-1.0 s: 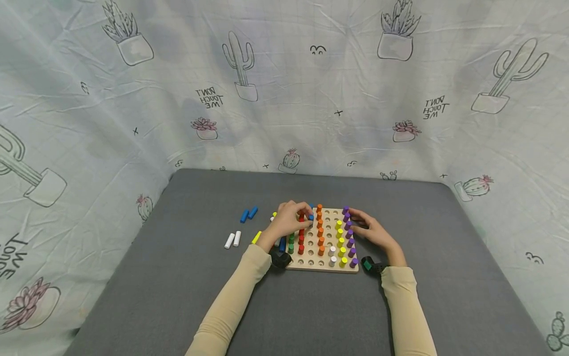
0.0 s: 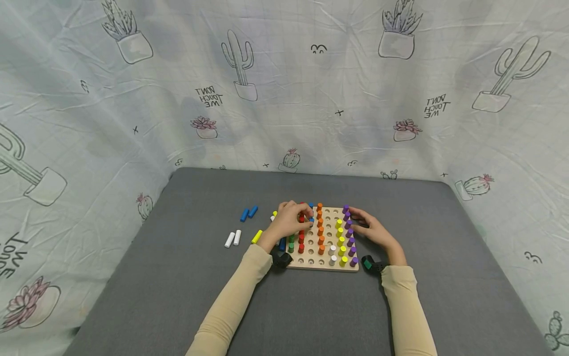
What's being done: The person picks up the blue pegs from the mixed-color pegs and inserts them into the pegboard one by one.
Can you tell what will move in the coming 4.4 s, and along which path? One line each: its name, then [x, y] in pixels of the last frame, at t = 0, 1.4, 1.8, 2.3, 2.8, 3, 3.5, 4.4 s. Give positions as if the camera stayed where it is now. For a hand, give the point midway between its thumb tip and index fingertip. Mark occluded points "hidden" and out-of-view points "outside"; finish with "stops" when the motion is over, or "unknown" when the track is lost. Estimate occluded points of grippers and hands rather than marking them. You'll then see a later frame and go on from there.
left hand: [310, 222] [292, 214] [280, 212] [263, 210] [251, 211] [249, 211] [244, 212] [242, 211]

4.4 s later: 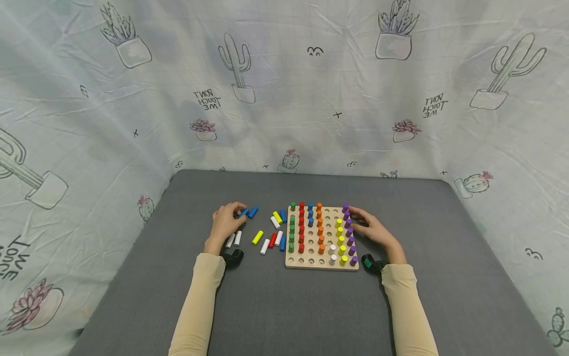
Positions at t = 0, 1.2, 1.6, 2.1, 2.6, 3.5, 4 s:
blue peg: [244, 213] [249, 204] [256, 205] [264, 207] [271, 206] [284, 203] [293, 204]
left hand: [242, 213] [246, 205] [254, 208] [262, 209] [270, 208] [284, 205] [292, 206]

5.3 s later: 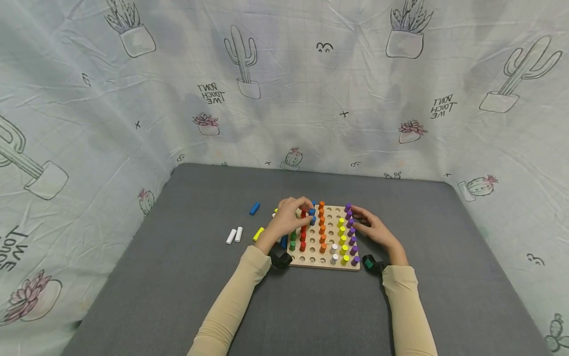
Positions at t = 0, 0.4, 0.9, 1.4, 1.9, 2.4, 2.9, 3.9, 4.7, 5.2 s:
blue peg: [311, 212] [312, 213] [314, 219] [313, 222] [313, 224] [313, 225] [312, 227] stops
left hand: [310, 215] [311, 216] [312, 223] [311, 226] [312, 227] [312, 228] [312, 229] [300, 219] [278, 213] [264, 209]

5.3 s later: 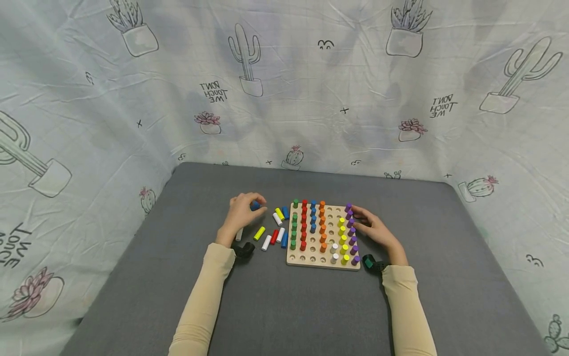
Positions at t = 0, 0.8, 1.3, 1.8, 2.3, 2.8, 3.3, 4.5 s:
blue peg: [256, 206] [256, 205] [256, 204] [256, 205] [259, 204] [265, 202] [271, 202] [288, 208]
left hand: [263, 207] [255, 206] [256, 206] [256, 206] [257, 205] [263, 204] [270, 204] [287, 210]

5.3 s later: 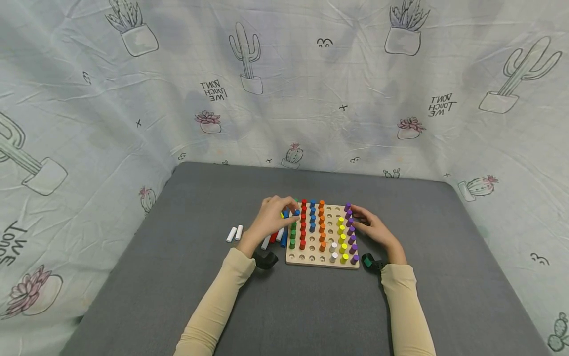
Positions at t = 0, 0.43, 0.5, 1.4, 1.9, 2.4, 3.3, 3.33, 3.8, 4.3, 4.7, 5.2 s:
blue peg: [297, 212] [301, 215] [302, 216] [313, 228] [313, 231] stops
left hand: [296, 216] [300, 219] [301, 220] [312, 231] [313, 235] [312, 236] [311, 233] [310, 232] [302, 224] [290, 221] [284, 224] [284, 235]

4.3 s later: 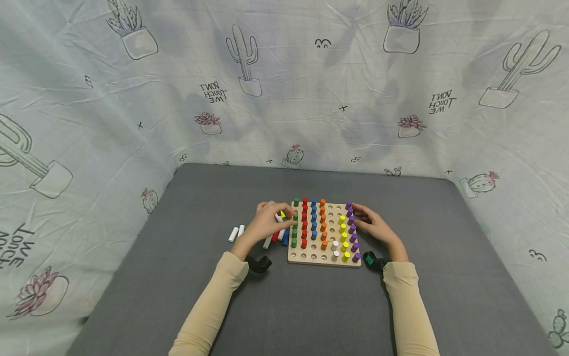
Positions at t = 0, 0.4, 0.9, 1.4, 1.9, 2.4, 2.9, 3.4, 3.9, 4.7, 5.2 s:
blue peg: [285, 237] [285, 237] [285, 237] [285, 235] [286, 236] [287, 236] [287, 234] [287, 229] [290, 226] [298, 226] [305, 229]
left hand: [291, 221] [285, 224] [285, 235] [286, 238] [286, 238] [287, 240] [287, 237] [287, 232] [289, 230] [298, 230] [305, 232]

